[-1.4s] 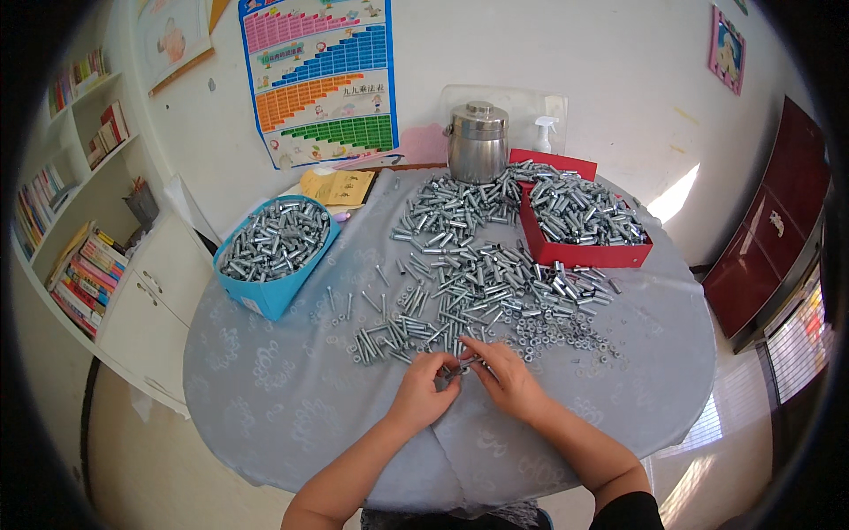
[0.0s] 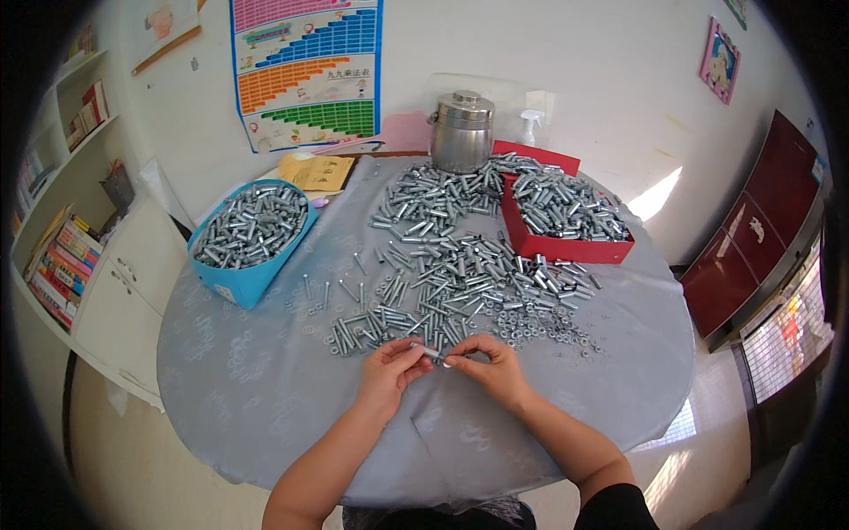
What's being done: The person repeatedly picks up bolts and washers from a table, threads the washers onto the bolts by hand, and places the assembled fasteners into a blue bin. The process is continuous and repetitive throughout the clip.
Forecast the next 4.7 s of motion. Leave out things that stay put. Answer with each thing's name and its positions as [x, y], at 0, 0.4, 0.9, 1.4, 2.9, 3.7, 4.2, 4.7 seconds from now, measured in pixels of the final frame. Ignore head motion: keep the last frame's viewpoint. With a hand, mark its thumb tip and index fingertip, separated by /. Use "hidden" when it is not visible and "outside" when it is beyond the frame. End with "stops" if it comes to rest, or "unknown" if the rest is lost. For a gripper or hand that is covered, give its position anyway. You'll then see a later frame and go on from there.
silver threaded bolt: [427, 351] [433, 352] [436, 349] [437, 348] [436, 349] [445, 355] [437, 349] [396, 327]
small silver washer: hidden hidden hidden hidden [466, 357] [462, 352] [458, 343] [470, 339]
silver hex nut: [446, 363] hidden hidden hidden hidden [494, 352] hidden hidden
left hand: [417, 348]/[419, 340] [419, 352]/[425, 351] [421, 353]/[425, 352] [422, 353]/[424, 352] [421, 352]/[427, 354] [427, 355]/[429, 357] [420, 350]/[421, 351] [383, 331]/[384, 333]
right hand: [452, 363]/[454, 355] [455, 358]/[455, 344] [526, 341]/[528, 334] [520, 351]/[523, 343] [466, 363]/[477, 352] [468, 351]/[467, 348] [475, 339]/[460, 351] [472, 342]/[469, 343]

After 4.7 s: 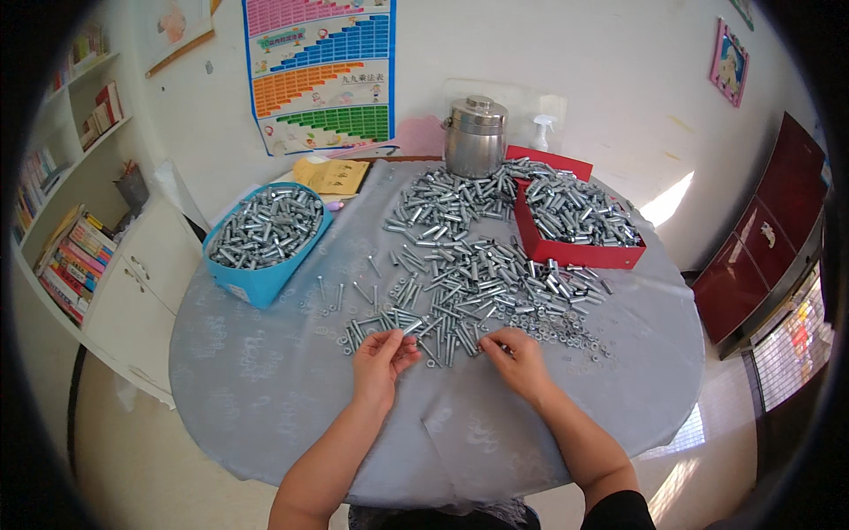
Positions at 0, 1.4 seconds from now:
right hand: [484, 346]/[482, 347] [526, 319]/[527, 303]

